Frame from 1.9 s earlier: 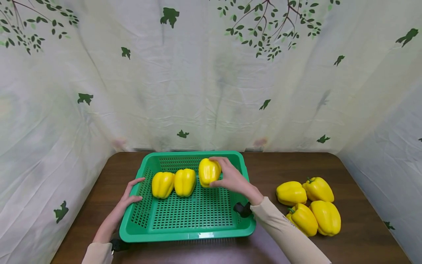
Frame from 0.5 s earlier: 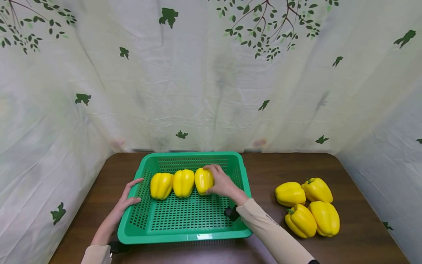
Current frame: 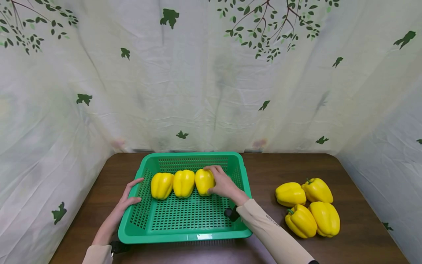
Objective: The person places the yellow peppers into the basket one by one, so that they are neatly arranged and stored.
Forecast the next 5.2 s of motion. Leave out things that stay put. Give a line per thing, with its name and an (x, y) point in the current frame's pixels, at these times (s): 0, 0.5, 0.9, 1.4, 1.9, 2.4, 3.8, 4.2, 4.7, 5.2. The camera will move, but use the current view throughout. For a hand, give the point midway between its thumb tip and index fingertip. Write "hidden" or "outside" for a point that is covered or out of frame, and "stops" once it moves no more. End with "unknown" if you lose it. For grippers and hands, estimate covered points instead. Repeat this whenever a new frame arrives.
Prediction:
yellow bell pepper: (290, 194) (290, 194) (290, 194) (290, 194) (290, 194) (290, 194) (289, 193) (278, 191) (271, 189) (270, 189)
right hand: (199, 179) (201, 176) (207, 172) (219, 167) (235, 166) (252, 168) (284, 186) (273, 182) (268, 184) (265, 186)

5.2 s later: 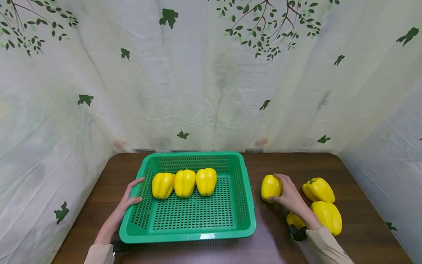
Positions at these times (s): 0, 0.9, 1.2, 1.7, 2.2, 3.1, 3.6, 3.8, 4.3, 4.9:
yellow bell pepper: (271, 188) (271, 182) (270, 176) (262, 173) (243, 177) (211, 187) (192, 197) (185, 200) (174, 206) (166, 210)
right hand: (265, 186) (266, 180) (264, 174) (256, 171) (237, 175) (204, 186) (185, 195) (179, 198) (167, 204) (159, 208)

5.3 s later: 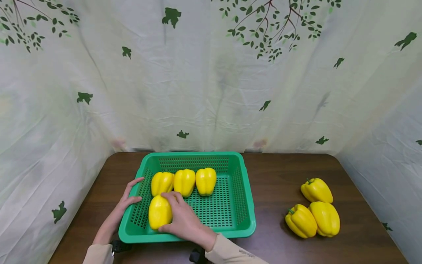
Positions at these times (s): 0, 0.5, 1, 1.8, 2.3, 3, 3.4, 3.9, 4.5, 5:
right hand: (154, 210) (149, 213) (150, 212) (164, 202) (180, 194) (211, 183) (230, 179) (248, 181) (265, 184) (272, 194)

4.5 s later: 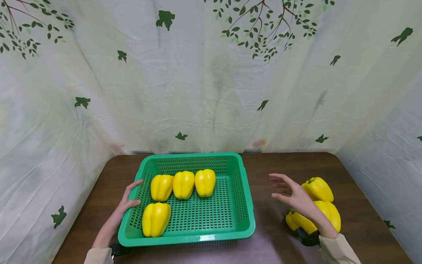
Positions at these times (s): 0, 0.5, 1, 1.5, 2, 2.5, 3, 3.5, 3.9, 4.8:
yellow bell pepper: (300, 222) (300, 222) (300, 222) (300, 223) (283, 209) (274, 205) (276, 205) (275, 205) (274, 200) (266, 185)
right hand: (263, 184) (272, 195) (277, 205) (277, 206) (267, 192) (261, 189) (265, 201) (266, 203) (265, 197) (259, 183)

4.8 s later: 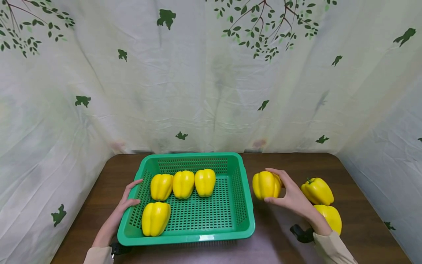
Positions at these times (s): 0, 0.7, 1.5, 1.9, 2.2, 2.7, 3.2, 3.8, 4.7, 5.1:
yellow bell pepper: (266, 186) (242, 188) (217, 194) (207, 200) (193, 205) (183, 209) (180, 211) (180, 213) (180, 219) (180, 219)
right hand: (259, 184) (236, 186) (209, 193) (200, 197) (186, 203) (176, 205) (172, 207) (172, 211) (174, 217) (175, 213)

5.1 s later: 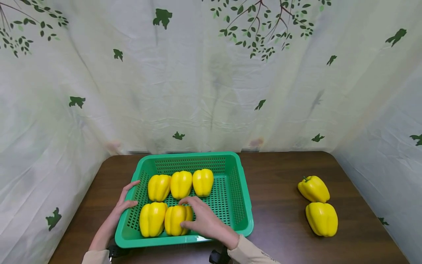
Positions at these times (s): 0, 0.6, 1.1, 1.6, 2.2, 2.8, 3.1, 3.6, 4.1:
right hand: (173, 213) (185, 203) (204, 193) (223, 187) (245, 183) (272, 182) (281, 182) (290, 186) (296, 194)

